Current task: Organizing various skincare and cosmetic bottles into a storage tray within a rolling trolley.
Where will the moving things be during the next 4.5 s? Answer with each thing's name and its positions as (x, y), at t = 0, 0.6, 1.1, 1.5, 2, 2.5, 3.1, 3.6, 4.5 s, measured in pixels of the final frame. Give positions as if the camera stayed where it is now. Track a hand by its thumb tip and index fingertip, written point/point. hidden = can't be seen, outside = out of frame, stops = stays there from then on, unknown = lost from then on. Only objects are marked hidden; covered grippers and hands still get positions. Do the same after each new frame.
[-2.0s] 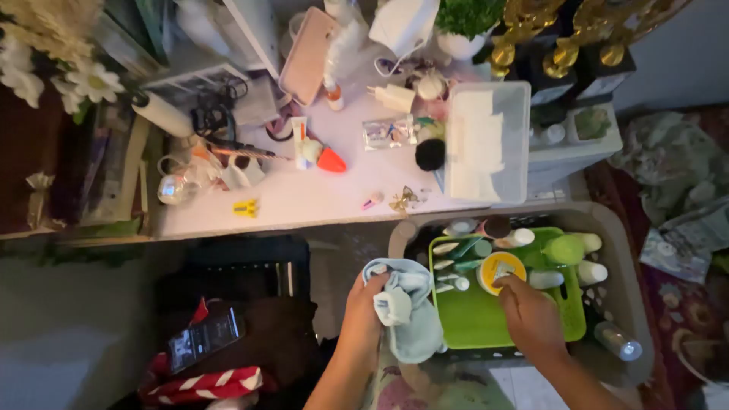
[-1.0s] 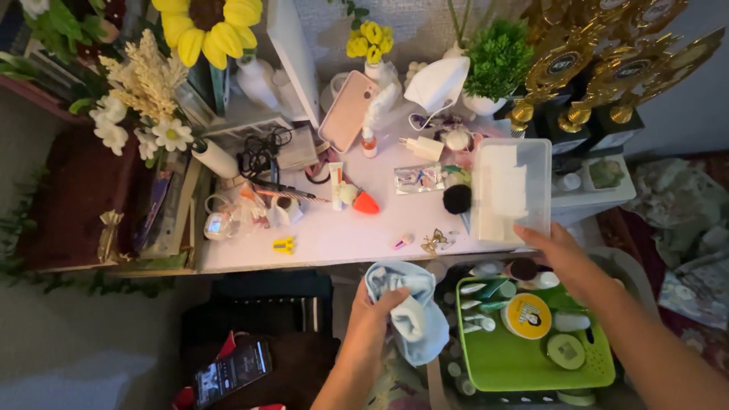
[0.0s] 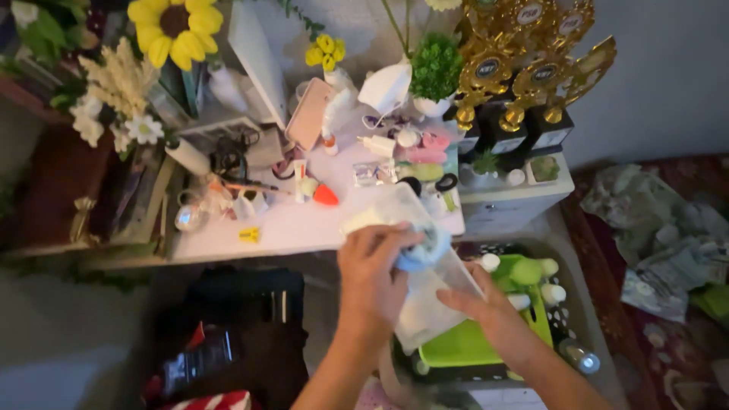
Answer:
clear plastic box of cotton pads: (412, 268) outside outside outside outside outside outside outside outside
light blue cloth: (421, 247) outside outside outside outside outside outside outside outside
left hand: (400, 271)/(415, 237) (379, 398)/(352, 337) outside outside outside outside outside outside outside
right hand: (446, 292)/(444, 271) outside/(469, 378) outside outside outside outside outside outside outside

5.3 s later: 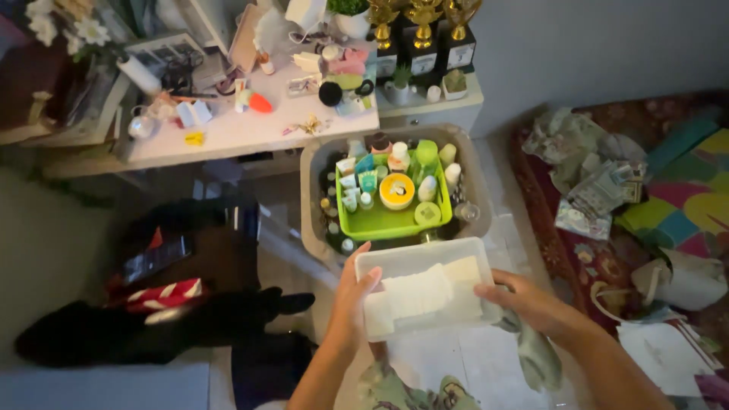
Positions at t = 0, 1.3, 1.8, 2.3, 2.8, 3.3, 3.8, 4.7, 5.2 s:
clear plastic box of cotton pads: (427, 288) (496, 125) (493, 138) (498, 140) (505, 140) (506, 132) (502, 132) (503, 136) (499, 140)
light blue cloth: (535, 353) (534, 196) (537, 194) (540, 198) (544, 200) (541, 193) (535, 192) (537, 198) (535, 201)
round jar with yellow lid: (396, 190) (393, 197) (392, 208) (393, 208) (393, 209) (385, 232) (384, 222) (370, 235) (358, 243)
left hand: (374, 271)/(369, 245) (402, 222)/(386, 210) (395, 213)/(388, 224) (397, 215)/(386, 223) (394, 221)/(395, 225) (379, 239)/(377, 250) (391, 237)/(359, 224) (394, 238)/(391, 235) (384, 246)/(381, 241)
right hand: (481, 276)/(472, 280) (526, 135)/(533, 141) (524, 143)/(534, 144) (529, 145)/(533, 151) (536, 148)/(538, 154) (534, 143)/(532, 145) (529, 142)/(528, 141) (530, 145)/(529, 148) (527, 148)/(528, 152)

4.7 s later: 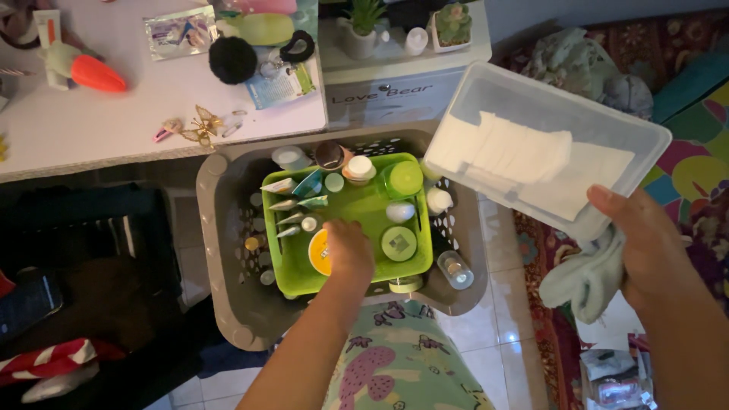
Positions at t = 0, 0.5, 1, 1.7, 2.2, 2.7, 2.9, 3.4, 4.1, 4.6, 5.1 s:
clear plastic box of cotton pads: (546, 150) (537, 152) (536, 152) (500, 174) (493, 185) (505, 185) (504, 185) (506, 189) (489, 199) (530, 163) (582, 167)
light blue cloth: (583, 279) (577, 277) (575, 277) (562, 285) (561, 293) (569, 295) (565, 297) (567, 302) (578, 304) (586, 293) (621, 304)
round jar with yellow lid: (326, 251) (310, 255) (306, 253) (314, 250) (314, 250) (314, 250) (314, 250) (314, 250) (304, 253) stops
teal squeeze tube: (313, 203) (313, 203) (313, 203) (313, 203) (328, 194) (326, 198) (325, 199) (325, 198) (304, 207) stops
left hand: (359, 249)/(355, 238) (346, 252)/(343, 240) (348, 250)/(348, 243) (284, 216)/(287, 207) (317, 205)/(324, 183) (308, 206)/(309, 199) (308, 205)/(308, 202) (305, 204)/(306, 199) (323, 269)/(314, 244) (383, 261)/(391, 236) (407, 205)/(405, 147)
right hand: (597, 192)/(583, 174) (588, 192)/(578, 176) (584, 192)/(573, 175) (554, 208)/(560, 183) (544, 218)/(559, 190) (558, 219)/(567, 194) (559, 220)/(570, 196) (558, 223)/(570, 194) (538, 231)/(562, 189) (578, 206)/(592, 176) (640, 213)/(632, 192)

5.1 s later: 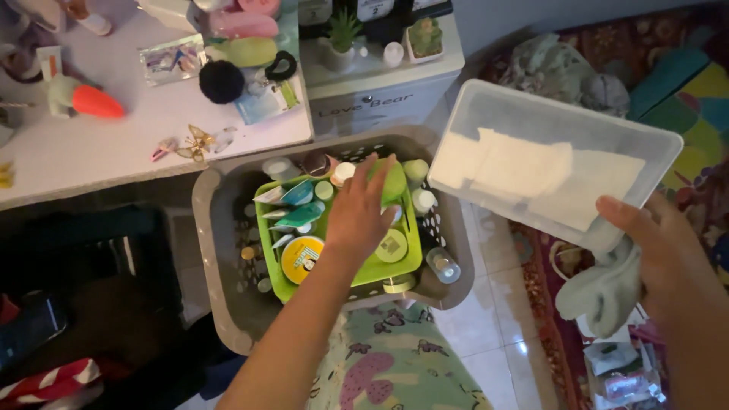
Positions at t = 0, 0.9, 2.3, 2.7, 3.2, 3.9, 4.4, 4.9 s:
clear plastic box of cotton pads: (554, 165) (476, 184) (485, 184) (489, 183) (484, 184) (489, 187) stops
light blue cloth: (601, 290) (558, 277) (557, 280) (559, 280) (557, 278) (561, 280) (558, 285) (562, 286)
green bottle with lime cap: (391, 180) (344, 219) (351, 229) (363, 236) stops
small bottle with pale green cap: (323, 190) (323, 190) (323, 190) (323, 190) (328, 203) (333, 219) (349, 269) (345, 269)
left hand: (396, 212)/(390, 157) (338, 245)/(336, 205) (354, 253)/(351, 210) (376, 248)/(355, 206) (318, 218)/(323, 185) (323, 234)/(325, 214) (347, 279)/(341, 264) (338, 254)/(327, 244)
right hand: (608, 203)/(602, 186) (510, 209)/(549, 176) (521, 209)/(559, 184) (523, 209)/(557, 185) (520, 207)/(551, 178) (524, 210)/(556, 185) (520, 214)/(553, 187) (525, 215)/(553, 190)

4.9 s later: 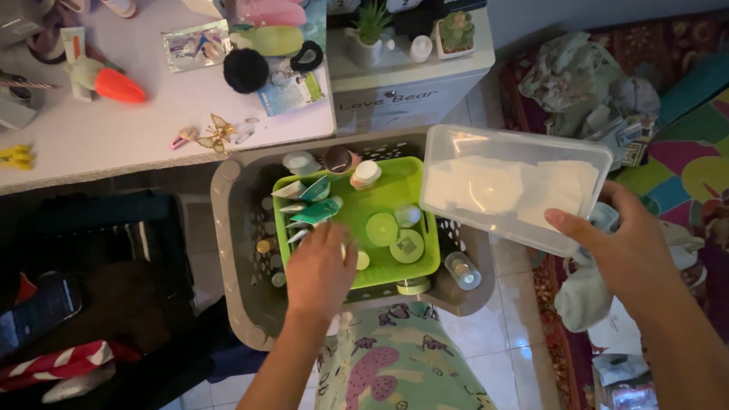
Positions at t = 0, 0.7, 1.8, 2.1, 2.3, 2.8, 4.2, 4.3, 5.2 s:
clear plastic box of cotton pads: (514, 189) (506, 186) (499, 183) (493, 188) (492, 187) (490, 189) (468, 186) (462, 185) (468, 176)
light blue cloth: (584, 292) (578, 287) (571, 284) (567, 285) (565, 287) (567, 290) (541, 291) (537, 290) (545, 285)
green bottle with lime cap: (382, 229) (382, 229) (382, 229) (382, 229) (382, 229) (382, 229) (365, 189) (364, 189) (355, 187)
peach bottle with white cap: (366, 174) (368, 174) (376, 270) (395, 264) (385, 269) hidden (384, 271) stops
left hand: (353, 245)/(343, 235) (356, 199)/(369, 179) (362, 318)/(387, 294) (393, 311)/(416, 291) (388, 310)/(398, 299) (392, 287)/(397, 281) (359, 209)/(367, 171) (360, 212)/(366, 170) (383, 226)/(392, 203)
right hand: (551, 216)/(580, 192) (542, 214)/(579, 184) (533, 215)/(575, 182) (523, 219)/(568, 178) (523, 220)/(571, 176) (519, 223)/(567, 179) (492, 225)/(545, 173) (484, 225)/(539, 169) (484, 217)/(545, 164)

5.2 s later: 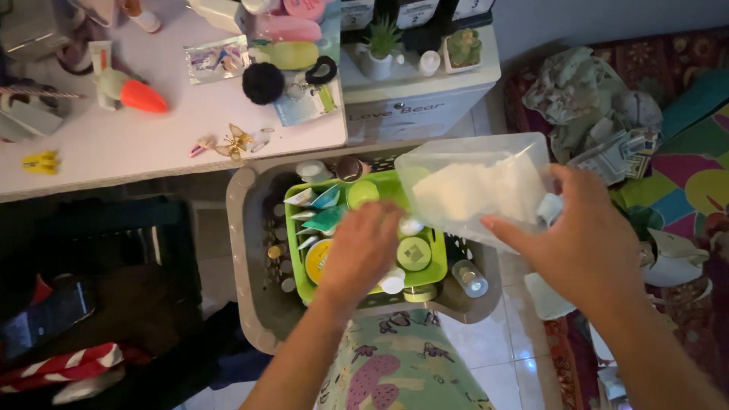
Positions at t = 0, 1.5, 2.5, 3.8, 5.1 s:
clear plastic box of cotton pads: (474, 188) (419, 202) (416, 207) (410, 208) (410, 208)
light blue cloth: (549, 294) (480, 282) (475, 352) hidden hidden
peach bottle with white cap: (392, 280) (392, 280) (392, 280) (392, 280) (380, 247)
small bottle with bluish-white cap: (411, 225) hidden hidden (361, 238) (360, 258)
left hand: (389, 234)/(398, 212) (375, 247)/(384, 223) (406, 253)/(381, 201) (348, 261)/(358, 230) (373, 269)/(364, 254)
right hand: (489, 228)/(549, 175) (396, 224)/(459, 198) (443, 283)/(445, 262) (451, 273)/(449, 250) (391, 267)/(392, 243)

